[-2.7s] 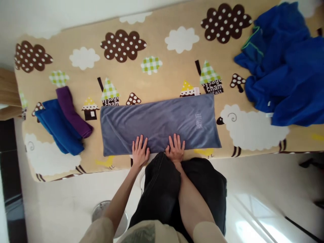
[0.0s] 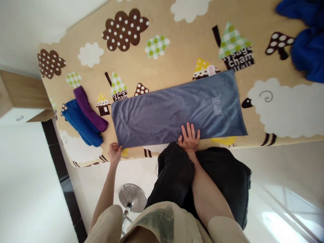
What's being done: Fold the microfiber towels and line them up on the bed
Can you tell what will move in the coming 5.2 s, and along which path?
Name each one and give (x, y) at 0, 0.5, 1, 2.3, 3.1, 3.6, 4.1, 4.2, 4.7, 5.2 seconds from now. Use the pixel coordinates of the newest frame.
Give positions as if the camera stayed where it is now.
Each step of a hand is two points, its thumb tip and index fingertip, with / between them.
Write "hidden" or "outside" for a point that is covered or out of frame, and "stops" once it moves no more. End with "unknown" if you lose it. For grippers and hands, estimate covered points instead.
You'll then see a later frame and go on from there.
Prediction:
gray-blue microfiber towel: (172, 115) (167, 114) (167, 114) (167, 114) (167, 114) (167, 114) (166, 112) (167, 112) (163, 114) (109, 126)
left hand: (122, 146)/(117, 144) (122, 116)/(117, 108) (145, 134)/(138, 125) (147, 137)/(140, 127) (158, 153)/(159, 150) (170, 145)/(172, 146) (172, 140)/(171, 150) (173, 142)/(171, 151) (149, 153)/(152, 153) outside
right hand: (180, 136)/(182, 126) (181, 136)/(182, 126) (181, 135)/(181, 124) (212, 82)/(220, 70) (178, 82)/(174, 79) (162, 95)/(163, 91) unknown

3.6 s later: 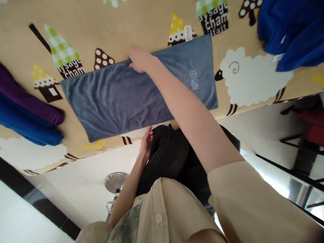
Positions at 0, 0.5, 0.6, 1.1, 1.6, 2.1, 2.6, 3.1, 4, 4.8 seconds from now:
gray-blue microfiber towel: (144, 91) (141, 92) (141, 92) (135, 92) hidden hidden hidden hidden (73, 76) (130, 85)
left hand: (149, 129)/(151, 130) (151, 123)/(151, 134) (151, 125)/(151, 134) (124, 142)/(129, 142) unknown

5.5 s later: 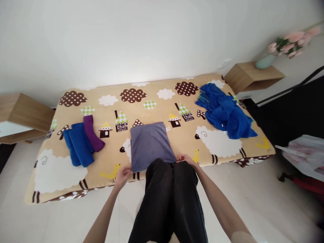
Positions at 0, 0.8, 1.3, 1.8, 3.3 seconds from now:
left hand: (134, 171)/(131, 169) (133, 129)/(131, 127) (131, 126)/(131, 125) (131, 127)/(131, 126) (140, 156)/(140, 146)
right hand: (176, 162)/(182, 160) (165, 129)/(167, 128) (165, 121)/(164, 121) (162, 121)/(163, 122) (161, 128)/(162, 122)

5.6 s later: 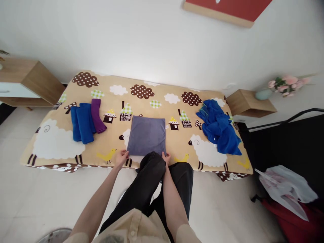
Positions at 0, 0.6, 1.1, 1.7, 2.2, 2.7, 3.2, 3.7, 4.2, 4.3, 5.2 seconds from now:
left hand: (129, 151)/(126, 151) (128, 157)/(129, 155) (129, 152)/(129, 151) (129, 145)/(128, 146) (127, 147)/(127, 149) (128, 146)/(127, 147) (124, 153)/(121, 151) (129, 156)/(134, 147) (130, 151)/(134, 145) (129, 152)/(134, 147) (129, 145)/(128, 146)
right hand: (163, 152)/(165, 153) (163, 157)/(163, 156) (164, 155)/(164, 153) (163, 149)/(164, 149) (164, 151)/(164, 151) (164, 151)/(164, 152) (168, 157)/(168, 154) (160, 157)/(160, 150) (162, 154)/(160, 149) (162, 155)/(160, 150) (164, 147)/(164, 147)

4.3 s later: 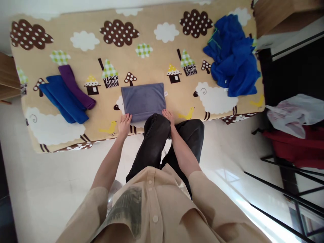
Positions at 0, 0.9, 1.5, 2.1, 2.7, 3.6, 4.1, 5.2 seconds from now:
gray-blue microfiber towel: (144, 102) (145, 102) (145, 108) (145, 108) (145, 108) (145, 107) (146, 106) (146, 111)
left hand: (128, 122)/(132, 115) (126, 115)/(125, 115) (125, 121)/(125, 120) (126, 119)/(126, 118) (127, 121)/(125, 119) (130, 124)/(133, 114) (127, 115)/(127, 114) (127, 118)/(126, 120)
right hand: (163, 116)/(161, 111) (164, 107)/(165, 106) (169, 112)/(168, 113) (162, 111)/(166, 109) (165, 115)/(166, 112) (162, 115)/(162, 110) (163, 109)/(164, 110) (165, 111)/(166, 113)

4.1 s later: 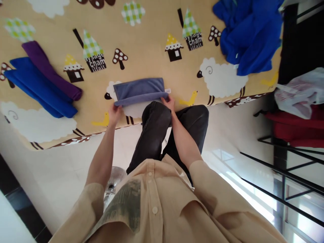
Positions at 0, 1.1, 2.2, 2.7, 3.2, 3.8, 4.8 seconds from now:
gray-blue microfiber towel: (141, 92) (141, 99) (140, 100) (140, 100) (138, 95) stops
left hand: (120, 105)/(120, 103) (121, 109)/(119, 111) (124, 115)/(126, 106) (121, 111)/(119, 107) (114, 98)/(117, 101) (118, 97)/(117, 103) (133, 117)/(129, 110)
right hand: (160, 96)/(161, 96) (163, 98)/(164, 99) (160, 103)/(157, 99) (159, 97)/(160, 95) (160, 89)/(162, 92) (164, 92)/(165, 97) (150, 95)/(149, 90)

